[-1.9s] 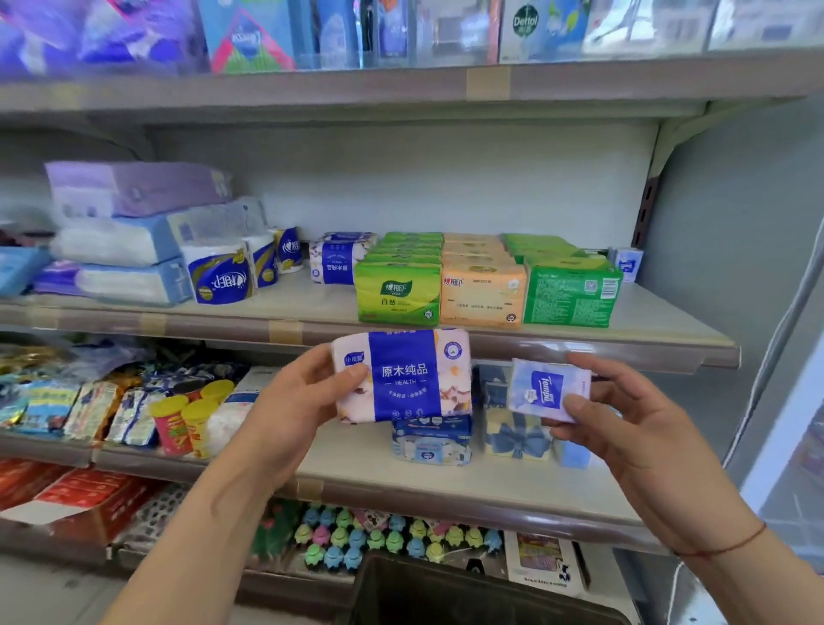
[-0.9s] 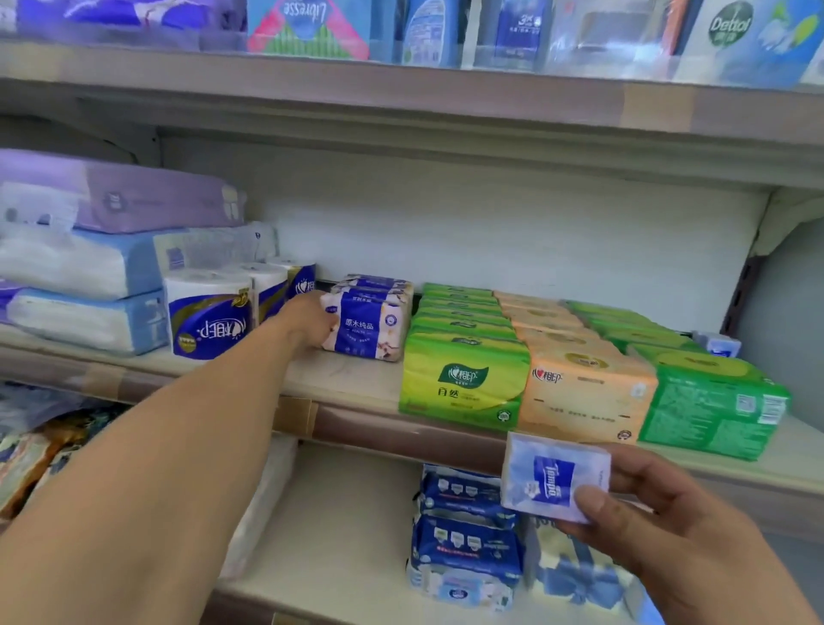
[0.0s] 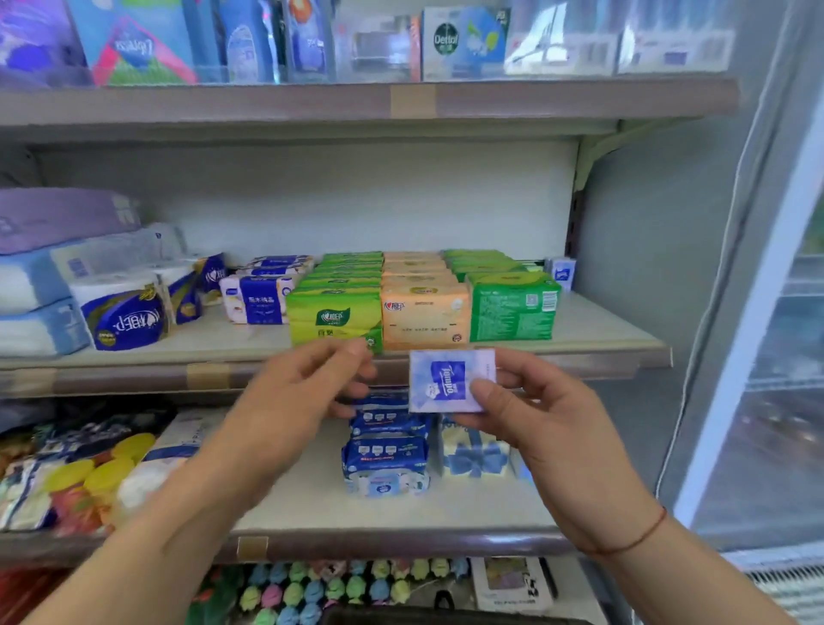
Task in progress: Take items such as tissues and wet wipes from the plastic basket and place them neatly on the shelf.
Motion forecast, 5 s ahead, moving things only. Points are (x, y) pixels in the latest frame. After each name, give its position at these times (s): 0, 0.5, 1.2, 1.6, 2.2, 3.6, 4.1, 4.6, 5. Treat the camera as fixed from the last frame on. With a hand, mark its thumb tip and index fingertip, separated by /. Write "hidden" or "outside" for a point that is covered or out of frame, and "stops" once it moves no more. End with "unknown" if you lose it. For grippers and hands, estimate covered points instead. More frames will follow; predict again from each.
Tempo pocket tissue pack: (452, 380) (604, 433) (621, 261) (582, 280) (573, 282) stops
left hand: (363, 343)/(376, 358) (629, 430)/(638, 392) (619, 254)/(615, 242) (582, 267)/(572, 256) (565, 270)/(561, 264) (630, 325)/(620, 319) outside outside outside
right hand: (482, 387)/(471, 360) (627, 420)/(635, 372) (724, 341)/(728, 347) (693, 318)/(702, 320) (696, 321)/(704, 324) (667, 376)/(658, 371) outside outside outside

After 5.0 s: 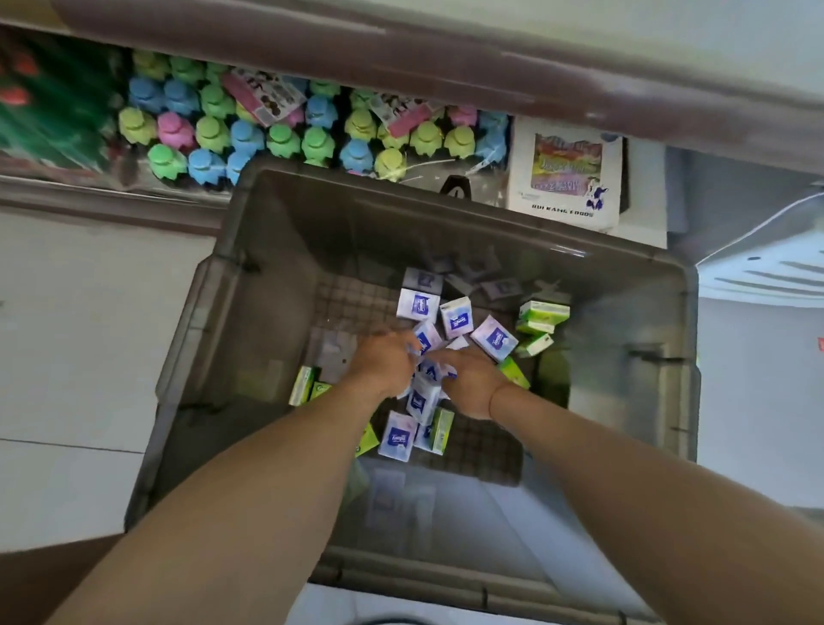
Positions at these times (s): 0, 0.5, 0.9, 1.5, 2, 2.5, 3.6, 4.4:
Tempo pocket tissue pack: (426, 338) (415, 328) (408, 340) hidden hidden hidden hidden hidden
left hand: (414, 351)/(417, 348) (417, 338)/(416, 344) (404, 345)/(398, 343) unknown
right hand: (447, 381)/(427, 360) (432, 374)/(437, 370) (442, 369)/(446, 347) outside unknown

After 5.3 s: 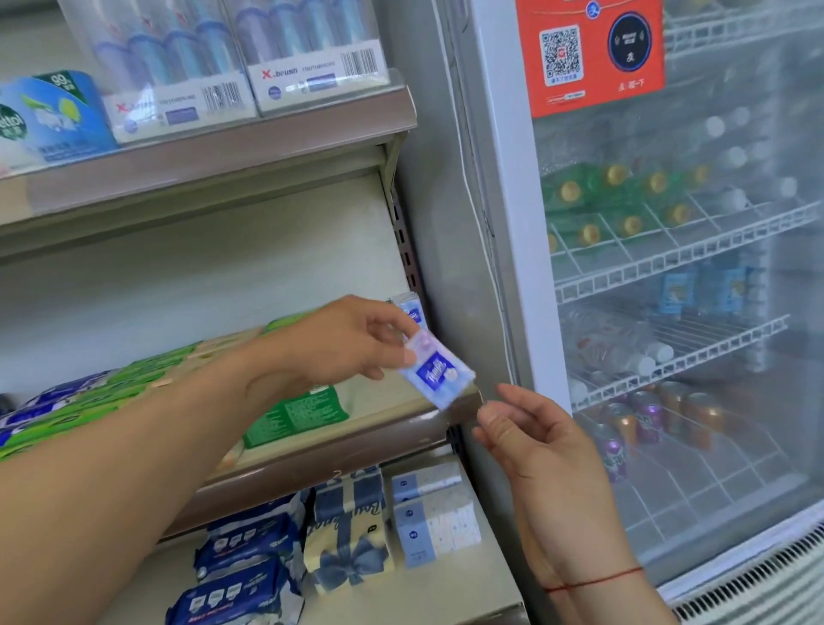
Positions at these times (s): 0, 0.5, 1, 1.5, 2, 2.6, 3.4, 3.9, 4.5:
Tempo pocket tissue pack: (435, 369) (418, 319) stops
left hand: (412, 358)/(417, 347) (403, 307)/(397, 295) (404, 310)/(388, 300) (402, 297)/(382, 290) (325, 378)/(327, 371) outside outside outside outside
right hand: (483, 415)/(495, 389) (466, 407)/(465, 394) (478, 380)/(475, 368) (474, 380)/(468, 366) (423, 412)/(415, 394) outside outside outside outside

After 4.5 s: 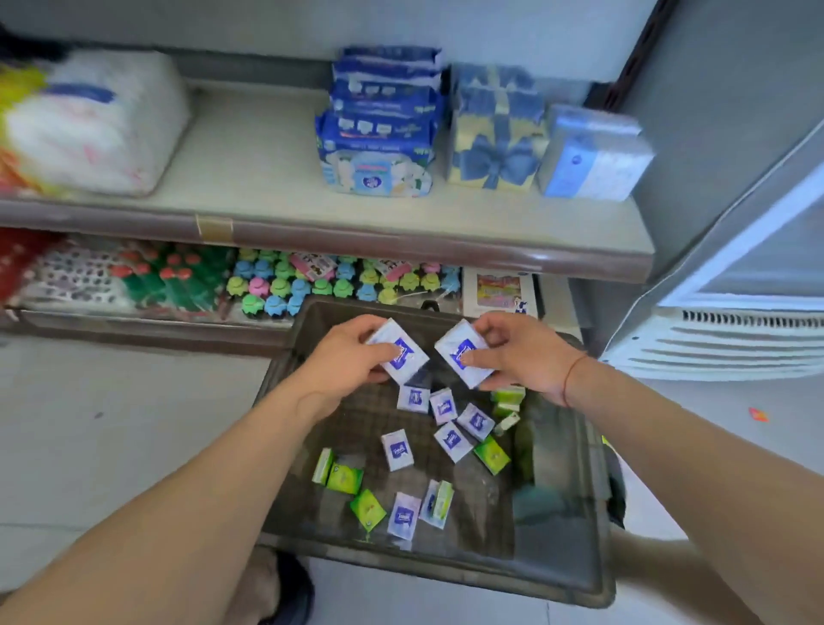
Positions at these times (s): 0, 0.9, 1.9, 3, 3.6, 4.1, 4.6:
Tempo pocket tissue pack: (398, 350) hidden outside hidden hidden hidden hidden
Tempo pocket tissue pack: (466, 353) hidden outside outside outside outside outside
left hand: (397, 349)/(400, 331) outside outside unknown

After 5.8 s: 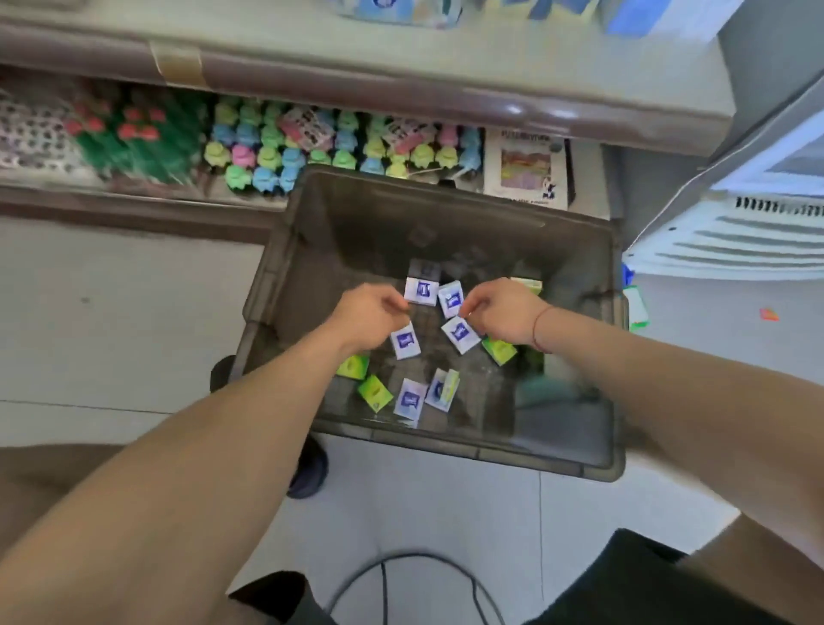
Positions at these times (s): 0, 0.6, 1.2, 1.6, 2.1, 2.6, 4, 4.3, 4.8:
Tempo pocket tissue pack: (404, 340) (404, 340) (414, 326) (434, 282) hidden hidden hidden hidden hidden
Tempo pocket tissue pack: (461, 334) (461, 334) (450, 337) (504, 283) outside hidden hidden hidden outside
left hand: (410, 321)/(408, 314) (404, 346)/(416, 318) (416, 332)/(403, 314) (446, 283)/(442, 264) outside unknown
right hand: (474, 315)/(463, 321) (452, 340)/(467, 320) (439, 344)/(449, 323) (488, 280)/(495, 278) outside unknown

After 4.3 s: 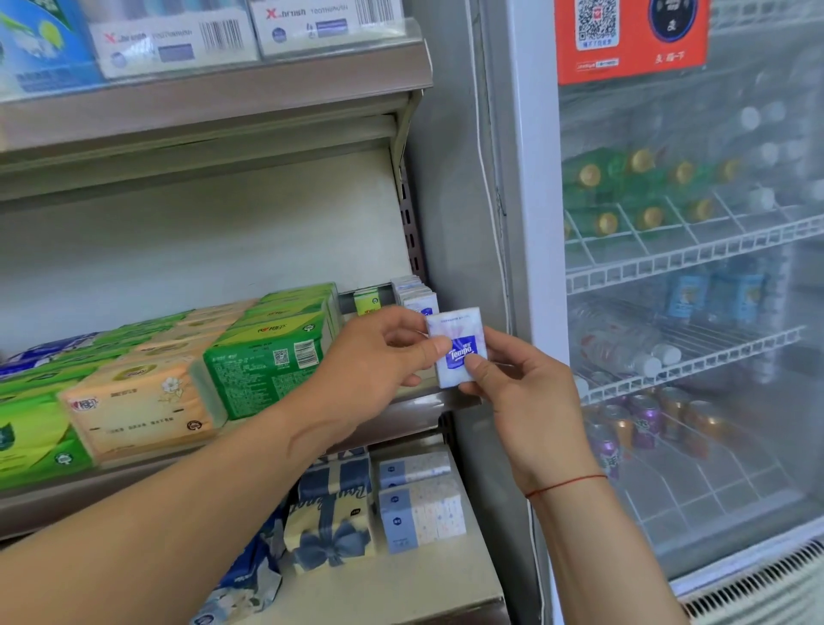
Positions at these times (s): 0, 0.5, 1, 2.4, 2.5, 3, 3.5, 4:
Tempo pocket tissue pack: (457, 347) (434, 328) (426, 324) hidden hidden hidden hidden hidden
left hand: (446, 341)/(438, 332) (425, 324)/(417, 325) (421, 320)/(410, 326) outside outside outside outside outside
right hand: (469, 359)/(467, 327) (482, 357)/(476, 339) (474, 363)/(468, 346) outside outside outside outside outside

